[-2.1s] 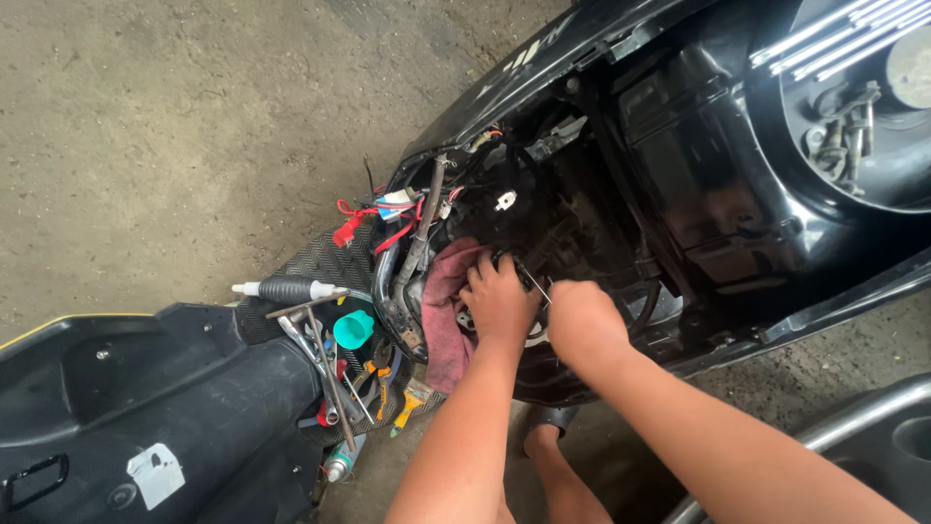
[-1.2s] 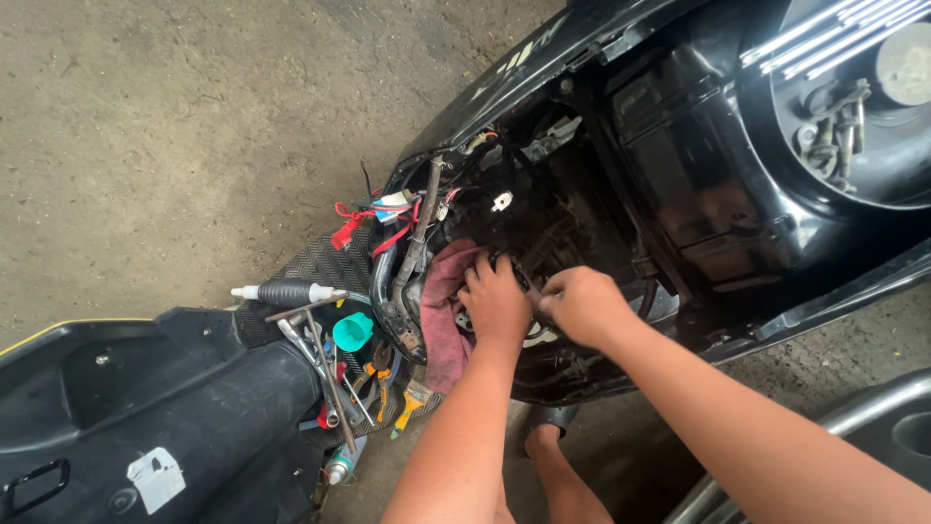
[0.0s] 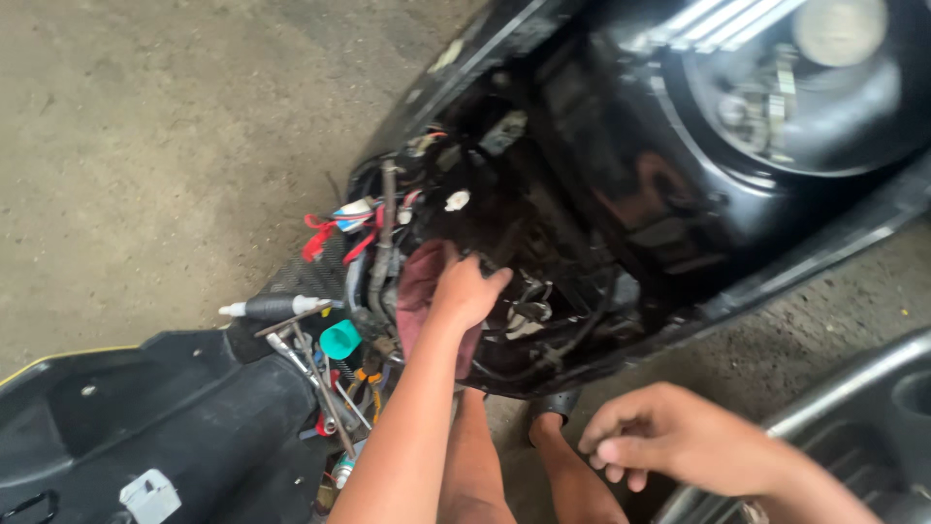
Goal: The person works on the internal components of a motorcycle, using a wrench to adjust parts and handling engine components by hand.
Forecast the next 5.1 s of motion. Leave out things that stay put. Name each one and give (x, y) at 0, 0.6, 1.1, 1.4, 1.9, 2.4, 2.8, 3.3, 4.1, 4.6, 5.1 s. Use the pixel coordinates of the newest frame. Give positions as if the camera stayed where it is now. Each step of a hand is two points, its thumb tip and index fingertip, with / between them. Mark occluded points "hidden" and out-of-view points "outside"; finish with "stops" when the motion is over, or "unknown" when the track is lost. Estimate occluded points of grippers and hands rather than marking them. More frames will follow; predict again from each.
silver L-shaped hex key: hidden hidden (558, 364) (558, 364) (561, 378) (564, 393) (566, 407) (586, 494) (519, 325) (517, 329) (510, 320)
metal throttle body with intake manifold: (477, 279) (528, 283) (528, 283) (528, 283) (528, 283) (528, 283) (528, 283) (528, 283) (491, 317) stops
left hand: (506, 273)/(484, 257) (626, 486)/(614, 461) (576, 447)/(570, 429) (582, 434)/(574, 417) (568, 455)/(561, 437) (574, 449)/(565, 432) (562, 443)/(546, 416) (620, 512)/(630, 499) (517, 327)/(480, 295) (512, 320)/(487, 289) (511, 315)/(492, 295)
right hand: (599, 450)/(581, 451) (614, 439)/(621, 439) (585, 396)/(589, 395) (572, 375)/(574, 369) (556, 351)/(555, 347) (561, 350)/(561, 346) (588, 395)/(591, 389) outside (556, 341)/(555, 338) (557, 347)/(552, 339) (551, 349)/(549, 341)

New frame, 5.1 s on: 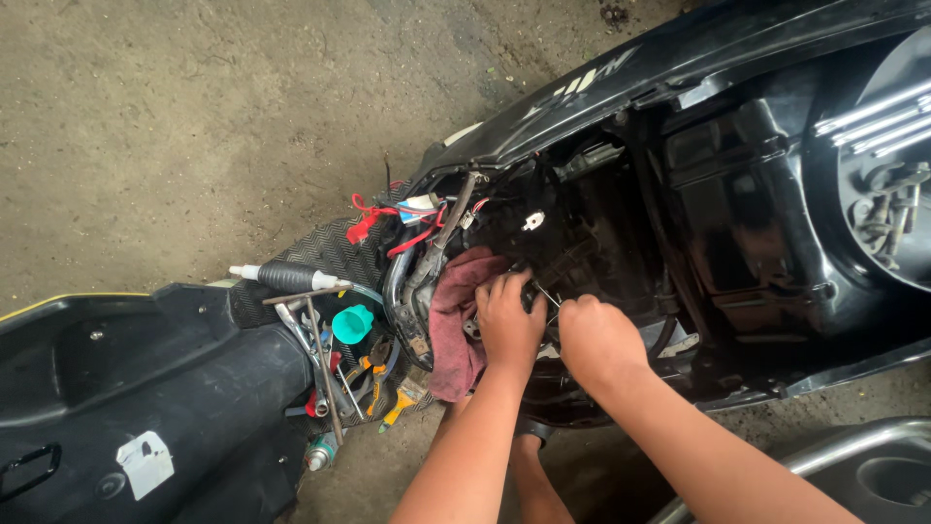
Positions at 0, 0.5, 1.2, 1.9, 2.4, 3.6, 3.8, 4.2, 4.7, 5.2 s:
right hand: (582, 337)/(580, 330) (557, 332)/(562, 313) (590, 345)/(581, 329) (581, 339)/(578, 328) (579, 342)/(578, 336) (570, 327)/(569, 331) (565, 313)/(560, 318) (565, 331)/(570, 332) (574, 344)/(574, 337) (549, 341)/(573, 328)

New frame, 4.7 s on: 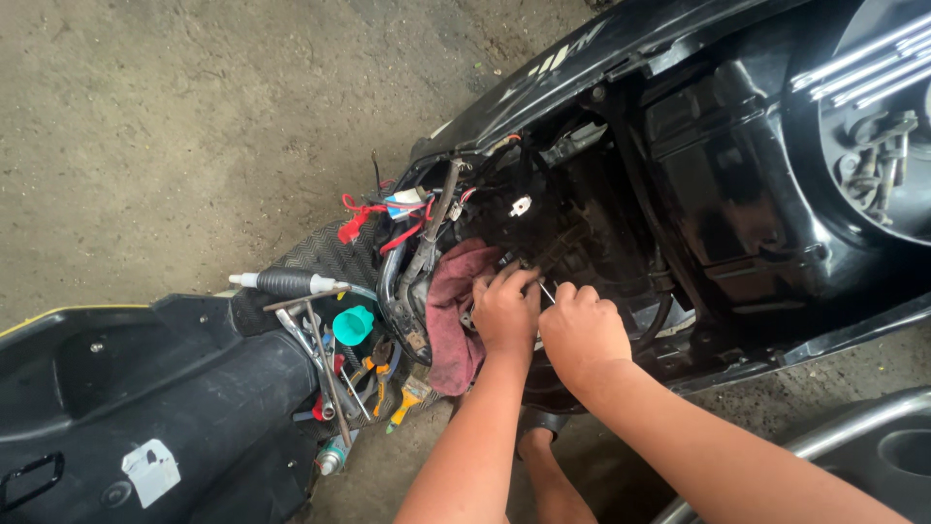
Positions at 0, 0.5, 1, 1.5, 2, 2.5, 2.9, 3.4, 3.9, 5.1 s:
left hand: (536, 284)/(535, 274) (536, 282)/(535, 272) (537, 283)/(537, 273) (536, 282)/(537, 272) (536, 282)/(537, 272) (535, 282)/(537, 272) (533, 284)/(537, 271) (532, 282)/(534, 272) (529, 283)/(532, 273) (531, 280)/(513, 263)
right hand: (573, 335)/(573, 328) (548, 333)/(571, 319) (563, 325)/(569, 323) (570, 333)/(571, 328) (555, 315)/(568, 317) (564, 321)/(564, 321) (567, 331)/(570, 328) (558, 309)/(554, 317) (565, 334)/(565, 329) (556, 317)/(559, 318)

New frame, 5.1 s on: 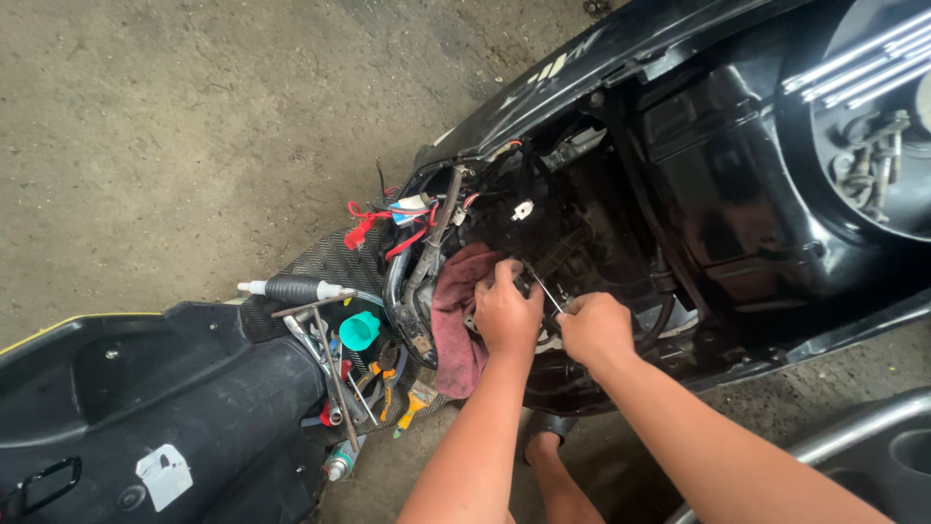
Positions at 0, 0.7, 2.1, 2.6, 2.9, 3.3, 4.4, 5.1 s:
silver L-shaped hex key: (550, 295) (548, 287) (548, 291) (746, 207) (924, 147) (911, 121) hidden hidden
left hand: (536, 283)/(517, 267) (538, 287)/(513, 261) (538, 289)/(514, 249) (554, 294)/(503, 258) (545, 298)/(496, 262) (548, 317)/(497, 255) (535, 314)/(497, 252) (532, 315)/(496, 251)
right hand: (562, 319)/(566, 320) (578, 336)/(578, 319) (581, 313)/(574, 307) (774, 257)/(775, 238) (929, 204)/outside (892, 177)/(906, 163) (512, 223)/(517, 239) (519, 243)/(525, 246)

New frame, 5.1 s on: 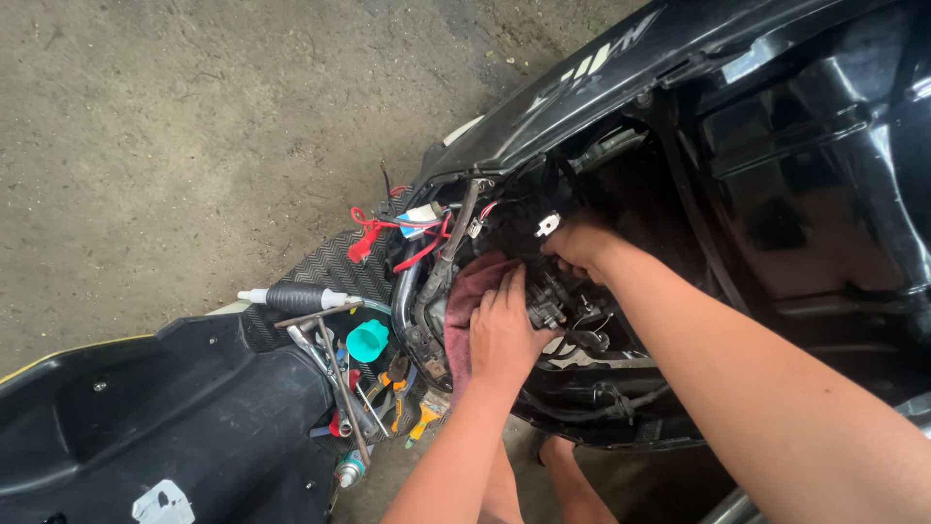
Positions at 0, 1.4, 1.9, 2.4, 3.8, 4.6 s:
pink rag: (460, 313) (460, 313) (460, 313) (460, 313) (460, 313) (499, 332)
left hand: (558, 335)/(518, 265) (552, 338)/(521, 262) (549, 337)/(521, 267) (548, 343)/(525, 264) (530, 346)/(499, 274) (482, 331)/(481, 321)
right hand: (541, 247)/(548, 251) (550, 254)/(553, 249) (552, 262)/(552, 261) (555, 265)/(542, 259) (545, 257)/(540, 244) (652, 352)/(678, 368)

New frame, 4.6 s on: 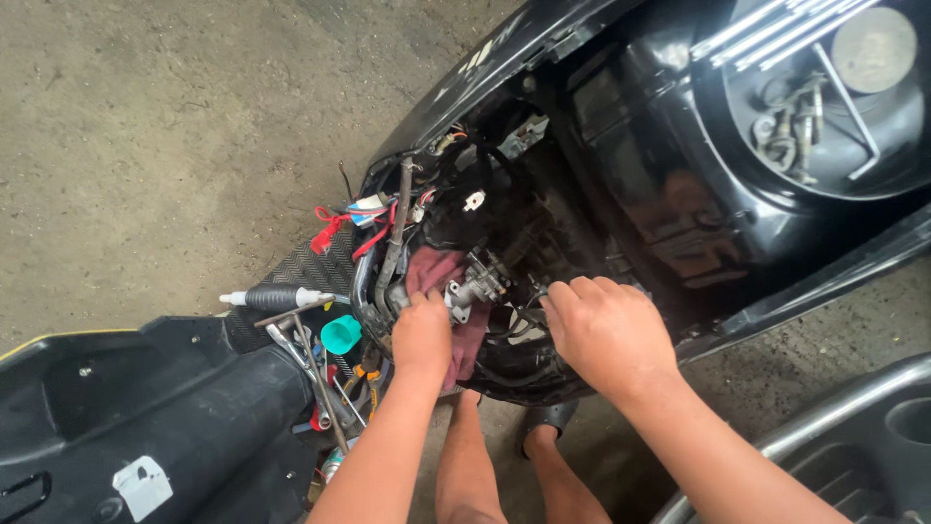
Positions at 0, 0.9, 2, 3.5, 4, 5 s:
pink rag: (445, 310) (434, 335) (359, 365) (356, 394) stops
left hand: (432, 311)/(431, 302) (436, 341)/(427, 339) (355, 389)/(340, 389) (426, 319)/(408, 280) (429, 327)/(411, 303) (429, 312)/(409, 277)
right hand: (546, 304)/(568, 316) (504, 327)/(464, 281) (498, 295)/(469, 270) (491, 296)/(467, 267) (509, 298)/(476, 283) (489, 290)/(461, 261)

